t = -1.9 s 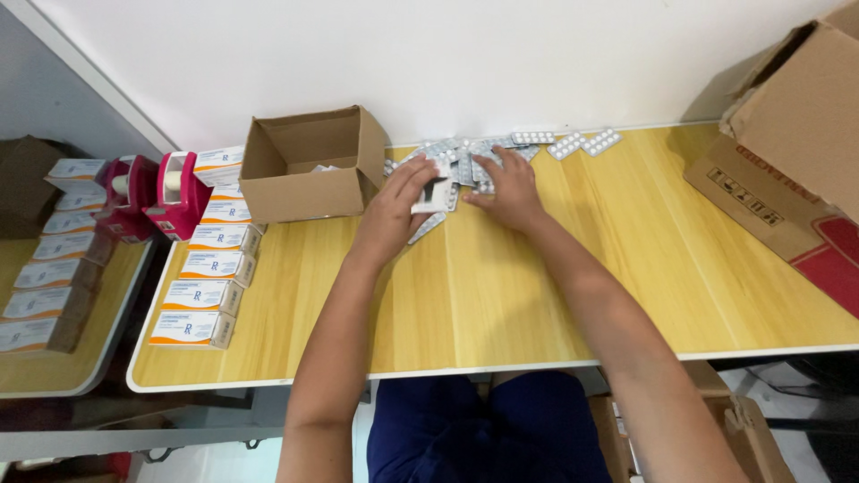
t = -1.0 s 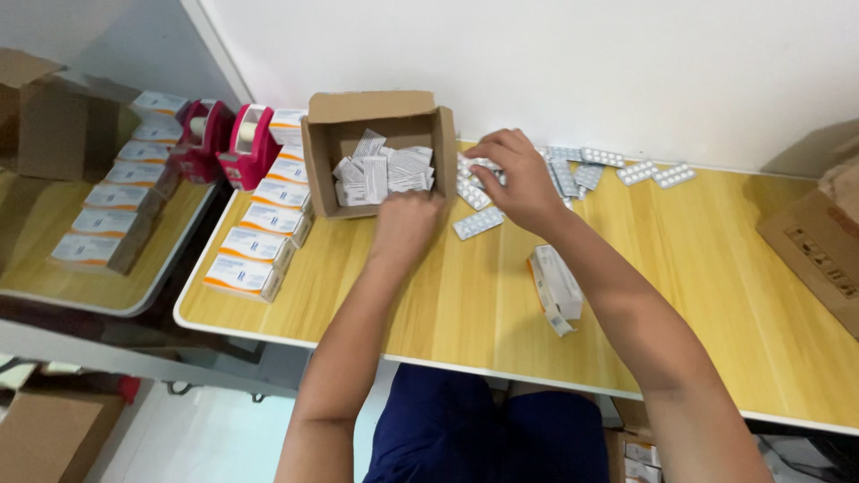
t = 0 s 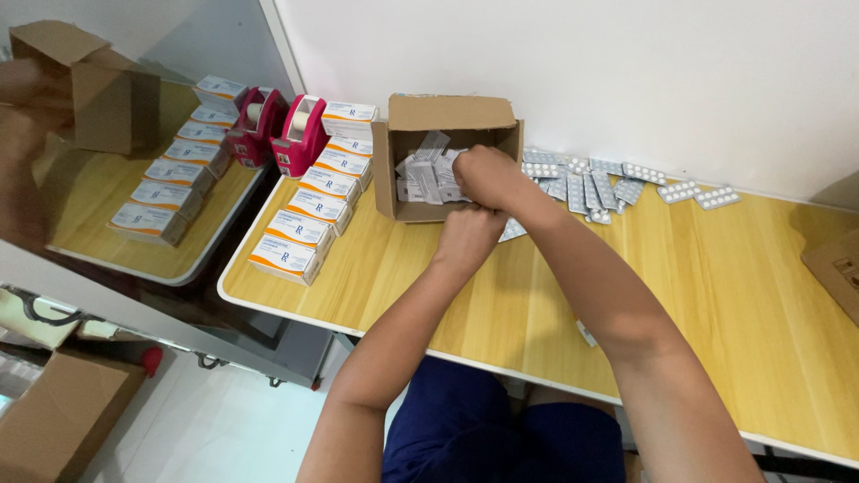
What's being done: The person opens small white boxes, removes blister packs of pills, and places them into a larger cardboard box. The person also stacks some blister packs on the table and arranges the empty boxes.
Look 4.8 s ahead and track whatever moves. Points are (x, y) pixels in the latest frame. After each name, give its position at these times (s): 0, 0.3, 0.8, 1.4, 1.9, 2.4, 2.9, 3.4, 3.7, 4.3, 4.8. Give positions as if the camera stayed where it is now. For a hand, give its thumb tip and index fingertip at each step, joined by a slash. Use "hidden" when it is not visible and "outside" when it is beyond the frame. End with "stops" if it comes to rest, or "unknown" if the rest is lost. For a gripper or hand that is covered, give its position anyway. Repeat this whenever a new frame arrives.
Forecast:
small white and orange medicine box: (587, 331) (587, 331) (639, 286) (587, 256) (599, 261) (604, 251) (604, 251) (604, 251) (604, 251) (597, 238) (597, 195)
small open cardboard box: (447, 158) (468, 144) (495, 146) stops
folded white paper leaflet: hidden (529, 150) (630, 208) (613, 223) (634, 208) (601, 217) (592, 215) (591, 218) (604, 205) (647, 202) (611, 229)
folded white paper leaflet: hidden hidden hidden hidden hidden hidden hidden hidden (510, 123) (463, 147) (463, 147)
left hand: (489, 220)/(493, 218) (492, 202)/(504, 169) (586, 328)/(614, 284) (583, 258)/(566, 237) (599, 264)/(583, 218) (591, 217)/(593, 216) (575, 204)/(574, 196) (576, 197)/(575, 192) (483, 124)/(482, 121) (576, 248)/(601, 220) (573, 219)/(577, 214)
right hand: (469, 185)/(468, 181) (541, 155)/(549, 149) (647, 213)/(650, 204) (628, 224)/(628, 215) (652, 207)/(644, 206) (618, 220)/(603, 221) (603, 224)/(596, 226) (594, 225)/(586, 230) (613, 215)/(606, 222) (654, 209)/(648, 212) (629, 228)/(622, 219)

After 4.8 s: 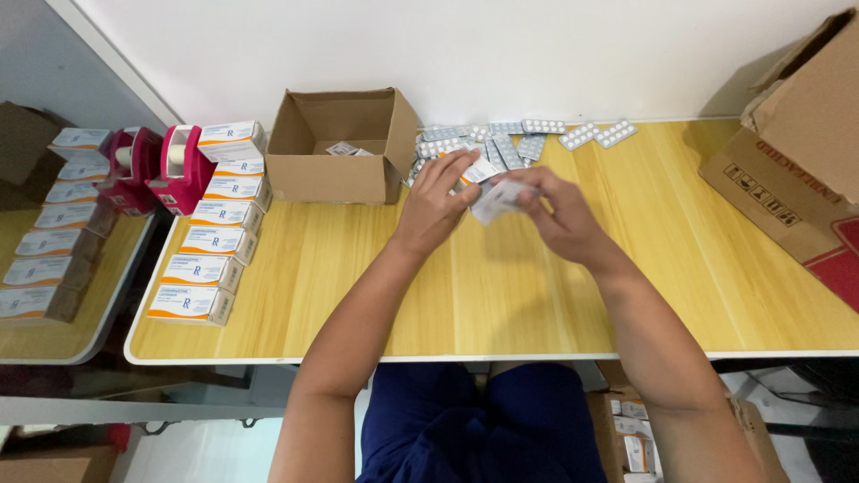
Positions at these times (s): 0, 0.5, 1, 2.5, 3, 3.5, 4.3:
small white and orange medicine box: (472, 169) (469, 167) (484, 187) (633, 161) stops
stack of silver blister packs: hidden hidden hidden (433, 201) (438, 193) (443, 179) (432, 173)
left hand: (473, 194)/(472, 189) (470, 190)/(476, 188) (483, 203)/(500, 193) (433, 212)/(416, 190) (444, 199)/(439, 193) (446, 163)/(457, 169) (440, 166)/(440, 169)
right hand: (517, 192)/(510, 185) (511, 205)/(515, 202) (509, 196)/(523, 188) (623, 180)/(638, 155) (500, 166)/(504, 149) (483, 168)/(482, 164) (503, 159)/(507, 158)

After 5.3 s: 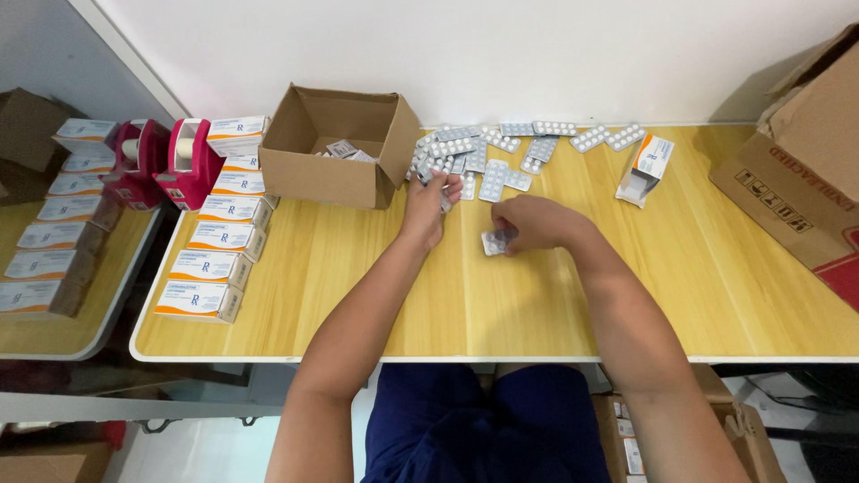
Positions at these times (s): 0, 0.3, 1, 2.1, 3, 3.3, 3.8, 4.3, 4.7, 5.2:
stack of silver blister packs: (435, 184) (462, 183) (440, 190) (440, 189) (437, 194) (438, 196) (429, 192) (432, 188) (436, 187) (442, 190)
silver blister pack of white pills: (624, 136) (624, 136) (624, 136) (624, 136) (624, 136) (624, 136) (624, 136) (551, 156) (508, 184) (499, 168)
silver blister pack of white pills: (589, 137) (589, 137) (589, 137) (589, 137) (589, 137) (589, 137) (589, 137) (524, 168) (484, 211) (484, 211)
silver blister pack of white pills: (554, 127) (554, 127) (554, 127) (554, 127) (554, 127) (554, 127) (528, 132) (500, 138) (489, 146) (489, 146)
silver blister pack of white pills: hidden hidden hidden hidden (486, 191) (456, 232) stops
left hand: (443, 170)/(445, 170) (469, 176)/(469, 182) (445, 164)/(457, 179) (453, 170)/(453, 173) (453, 167)/(454, 178) (456, 166)/(458, 176) (437, 165)/(439, 171) (442, 166)/(443, 167) (444, 163)/(448, 171) (464, 178)/(459, 179)
right hand: (505, 247)/(505, 227) (484, 182)/(482, 175) (496, 169)/(485, 147) (480, 202)/(475, 185) (483, 211)/(484, 166) (498, 167)/(495, 150) (510, 140)/(519, 107) (498, 185)/(520, 155) (500, 204)/(518, 156) (498, 189)/(512, 162)

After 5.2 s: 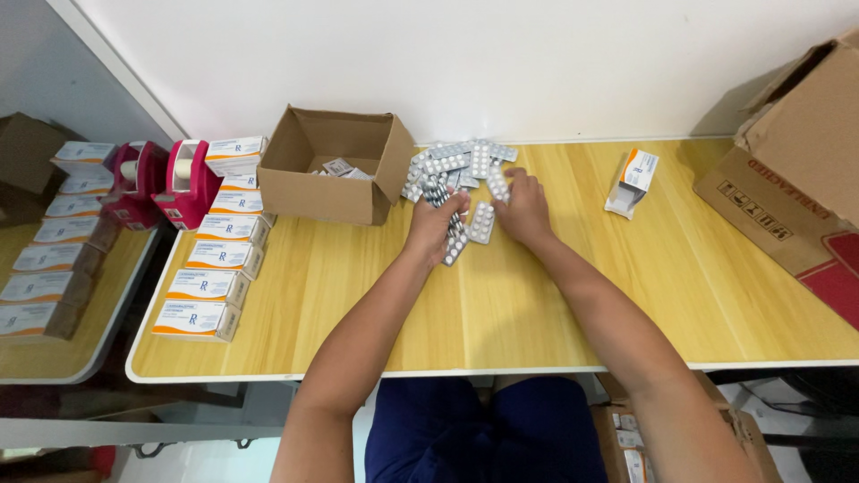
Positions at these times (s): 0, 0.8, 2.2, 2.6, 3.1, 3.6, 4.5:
stack of silver blister packs: (443, 205) (443, 197) (457, 211) (428, 189) (454, 210) (483, 225) (465, 211)
left hand: (464, 194)/(459, 194) (468, 190)/(459, 178) (478, 199)/(477, 193) (450, 179)/(444, 171) (478, 194)/(468, 190) (501, 212)/(505, 222) (488, 201)/(485, 196)
right hand: (497, 203)/(511, 177) (486, 210)/(493, 191) (480, 203)/(481, 208) (469, 250)/(467, 232) (473, 229)/(470, 201) (476, 269)/(479, 173) (489, 213)/(490, 189)

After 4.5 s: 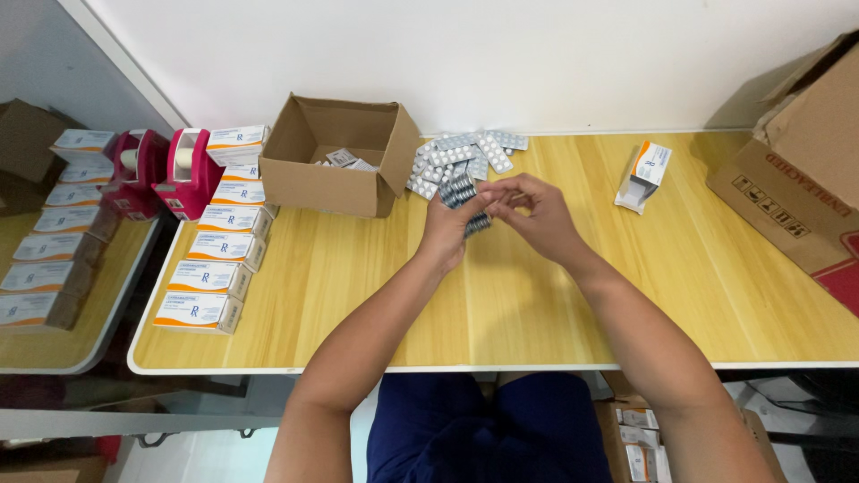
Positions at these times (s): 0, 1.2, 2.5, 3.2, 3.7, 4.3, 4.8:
small white and orange medicine box: (644, 173) (644, 173) (644, 173) (644, 173) (644, 173) (657, 176) (604, 179)
stack of silver blister packs: (464, 204) (464, 204) (464, 197) (466, 201) (473, 196) (767, 115) (666, 136)
left hand: (488, 194)/(485, 189) (480, 188)/(476, 185) (473, 185)/(478, 185) (470, 184)/(468, 179) (484, 174)/(471, 164) (622, 178)/(662, 172) (581, 184)/(595, 163)
right hand: (489, 206)/(490, 182) (478, 220)/(487, 201) (472, 225)/(484, 194) (464, 235)/(479, 189) (478, 217)/(492, 178) (762, 113)/(766, 110) (678, 133)/(660, 146)

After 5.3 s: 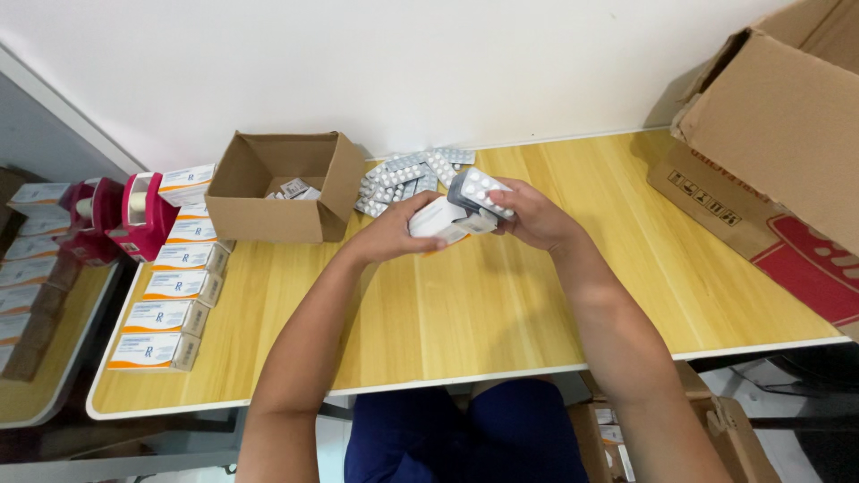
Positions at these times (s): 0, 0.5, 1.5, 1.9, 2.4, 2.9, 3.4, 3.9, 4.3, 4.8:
small white and orange medicine box: (446, 220) (428, 215) (427, 208) (426, 210) (429, 210) (459, 235) (465, 216) (442, 220) stops
stack of silver blister packs: (482, 196) (478, 203) (474, 214) (476, 213) (475, 210) (473, 209) (471, 207) (448, 215) stops
left hand: (444, 245)/(448, 203) (433, 234)/(443, 192) (420, 221)/(434, 210) (418, 219)/(437, 211) (418, 220)/(435, 213) (458, 239)/(468, 218) (460, 231)/(458, 192) (454, 219)/(449, 195) stops
right hand: (493, 190)/(477, 196) (486, 203)/(470, 199) (472, 230)/(469, 210) (470, 224)/(470, 205) (466, 223)/(470, 206) (461, 215)/(466, 184) (465, 210)/(469, 190) (465, 213)/(462, 196) stops

